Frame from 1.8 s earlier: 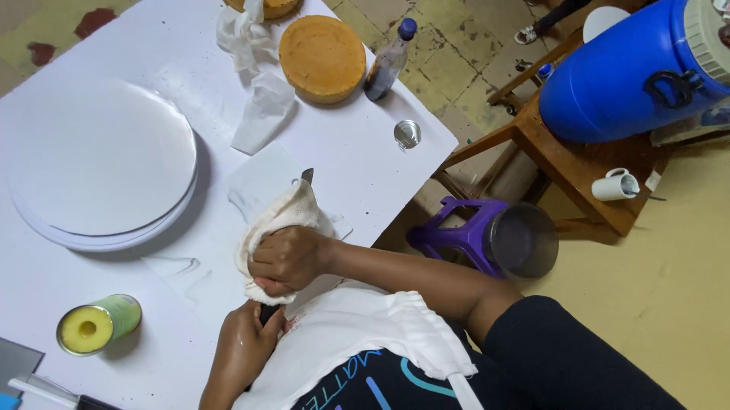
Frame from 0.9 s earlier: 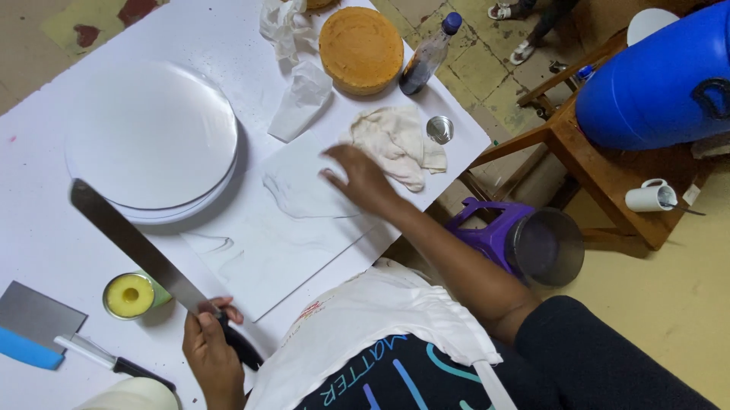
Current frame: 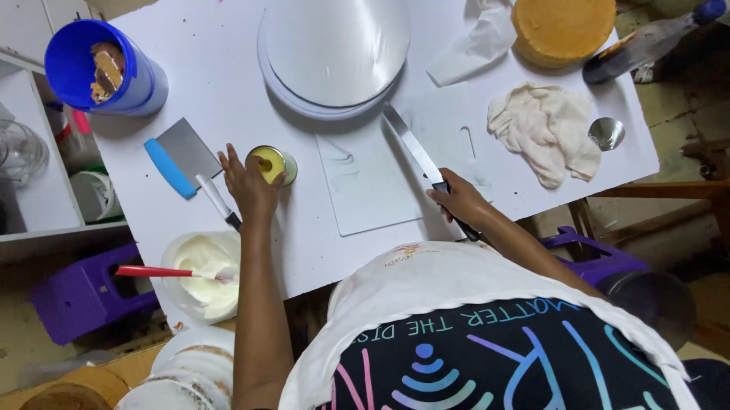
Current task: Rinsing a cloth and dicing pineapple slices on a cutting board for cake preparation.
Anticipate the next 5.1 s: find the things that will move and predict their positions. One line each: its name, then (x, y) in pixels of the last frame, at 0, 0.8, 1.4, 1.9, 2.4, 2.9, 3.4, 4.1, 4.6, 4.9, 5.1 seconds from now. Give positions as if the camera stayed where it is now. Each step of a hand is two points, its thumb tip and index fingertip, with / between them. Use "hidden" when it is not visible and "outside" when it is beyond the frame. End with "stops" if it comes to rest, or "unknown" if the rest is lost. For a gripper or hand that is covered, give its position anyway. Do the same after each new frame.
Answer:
long black-handled knife: (429, 171) (385, 145) (397, 168) (444, 169) (451, 162) (451, 152) (416, 183) (403, 185) (420, 190) (419, 190) (413, 185)
pineapple slice: (267, 164) (267, 167) (260, 166) (260, 166) (258, 161) (289, 153) (376, 171) stops
left hand: (283, 176)/(261, 163) (286, 186)/(273, 168) (281, 165)/(268, 162) (267, 171)/(254, 167) (270, 163)/(258, 162) (302, 161)/(287, 155) (389, 193)/(379, 174) (372, 186)/(379, 178) (374, 191)/(370, 182) stops
right hand: (433, 192)/(432, 179) (377, 155)/(374, 147) (397, 183)/(394, 175) (455, 207)/(461, 181) (457, 200)/(465, 166) (461, 196)/(466, 166) (444, 212)/(432, 187) (429, 205)/(411, 183) (452, 209)/(432, 189) (450, 204)/(427, 187) (443, 205)/(422, 185)

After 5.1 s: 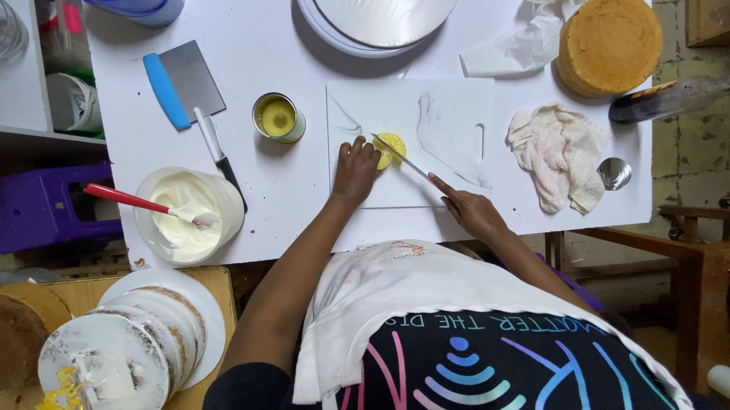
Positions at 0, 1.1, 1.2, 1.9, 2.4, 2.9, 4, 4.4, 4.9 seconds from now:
long black-handled knife: (422, 173) (421, 186) (421, 179) (392, 179) (429, 192) (416, 185) (423, 187) (431, 190) (413, 177)
pineapple slice: (388, 150) (386, 151) (388, 148) (387, 149) (387, 149) (390, 149) (392, 147) (391, 147) (394, 135)
right hand: (446, 201)/(431, 176) (447, 209)/(429, 183) (450, 207)/(432, 181) (421, 207)/(405, 181) (461, 214)/(442, 194) (447, 204)/(425, 184) (459, 205)/(436, 186) (467, 213)/(447, 192) (440, 206)/(427, 182)

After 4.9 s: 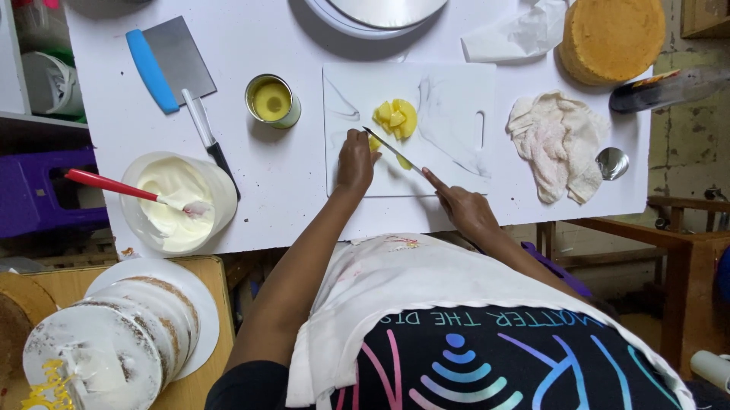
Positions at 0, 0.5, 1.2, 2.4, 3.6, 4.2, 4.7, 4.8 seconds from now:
long black-handled knife: (413, 165) (404, 166) (396, 164) (416, 173) (417, 175) (410, 178) (418, 178) (411, 187)
left hand: (374, 152)/(366, 142) (371, 148)/(365, 145) (369, 152)/(364, 147) (378, 152)/(375, 151) (374, 156)/(374, 155) (375, 155)/(372, 155) (380, 117)/(389, 109) (379, 115)/(390, 108)
right hand: (441, 195)/(427, 170) (432, 204)/(420, 171) (420, 202)/(406, 172) (438, 206)/(426, 178) (437, 207)/(425, 179) (434, 208)/(422, 180) (440, 203)/(426, 177) (438, 206)/(421, 182)

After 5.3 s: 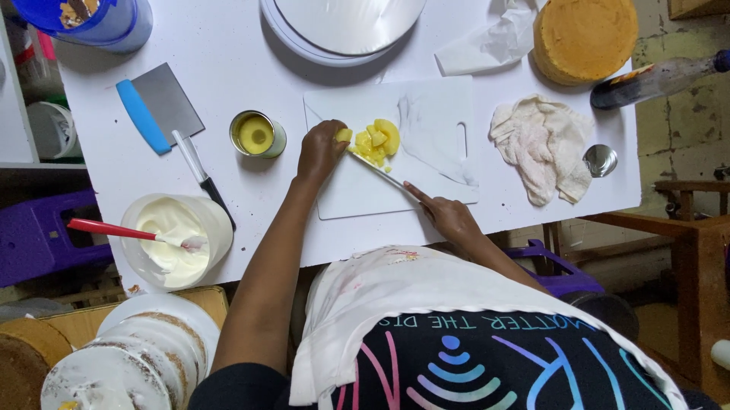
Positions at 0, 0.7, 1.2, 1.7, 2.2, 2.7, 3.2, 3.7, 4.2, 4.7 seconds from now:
long black-handled knife: (397, 183) (391, 187) (408, 190) (390, 185) (387, 182) (386, 181) (382, 182) (383, 183) (414, 194) (398, 201)
left hand: (346, 149)/(347, 135) (350, 172)/(351, 164) (353, 170)/(354, 163) (354, 168)/(346, 159) (354, 169)/(346, 161) (353, 168)/(346, 162) (351, 167)/(346, 163) (349, 166)/(346, 163) (351, 154)/(347, 152) (356, 139)/(353, 132)
right hand: (425, 208)/(408, 185) (418, 204)/(396, 183) (441, 210)/(419, 189) (415, 214)/(399, 188) (414, 208)/(396, 183) (411, 206)/(394, 181) (410, 210)/(390, 184) (406, 214)/(390, 187) (439, 218)/(421, 192) (426, 222)/(407, 198)

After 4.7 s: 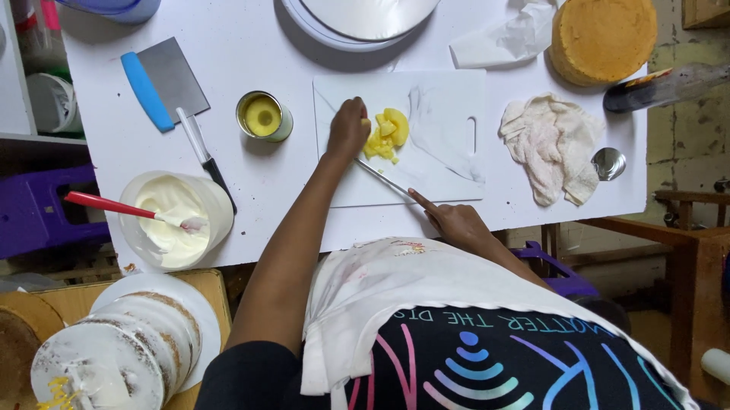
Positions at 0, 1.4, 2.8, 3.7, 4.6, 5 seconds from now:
long black-handled knife: (404, 191) (419, 180) (395, 169) (410, 173) (392, 174) (416, 179)
left hand: (364, 126)/(361, 119) (365, 163)/(355, 149) (353, 152)/(354, 149) (350, 163)/(357, 147) (359, 165)/(359, 156) (359, 161)/(360, 154)
right hand: (431, 214)/(414, 188) (447, 209)/(429, 182) (421, 200)/(403, 173) (440, 196)/(421, 174) (415, 187)/(391, 169) (453, 197)/(430, 178)

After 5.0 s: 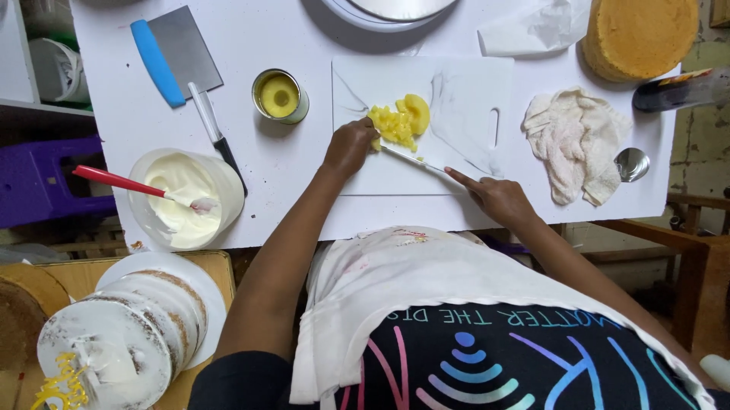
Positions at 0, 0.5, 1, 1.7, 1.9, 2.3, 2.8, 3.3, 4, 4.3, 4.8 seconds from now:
long black-handled knife: (433, 169) (419, 168) (406, 154) (405, 163) (417, 172) (427, 171) (427, 180) (416, 194) (411, 170) (393, 162) (423, 172)
left hand: (375, 148)/(376, 140) (377, 147)/(370, 136) (378, 149)/(371, 141) (377, 144)/(370, 138) (374, 144)/(366, 134) (329, 73)/(301, 46) (380, 123)/(386, 110) (405, 112)/(413, 106) (368, 147)/(356, 138) (368, 147)/(358, 138) (363, 153)/(367, 125)
right hand: (471, 190)/(448, 169) (444, 202)/(429, 172) (437, 187)/(417, 159) (431, 196)/(416, 166) (450, 207)/(432, 177) (452, 205)/(438, 177) (449, 205)/(432, 179) (442, 212)/(424, 186) (433, 201)/(419, 175) (416, 196)/(402, 167) (452, 203)/(435, 177)

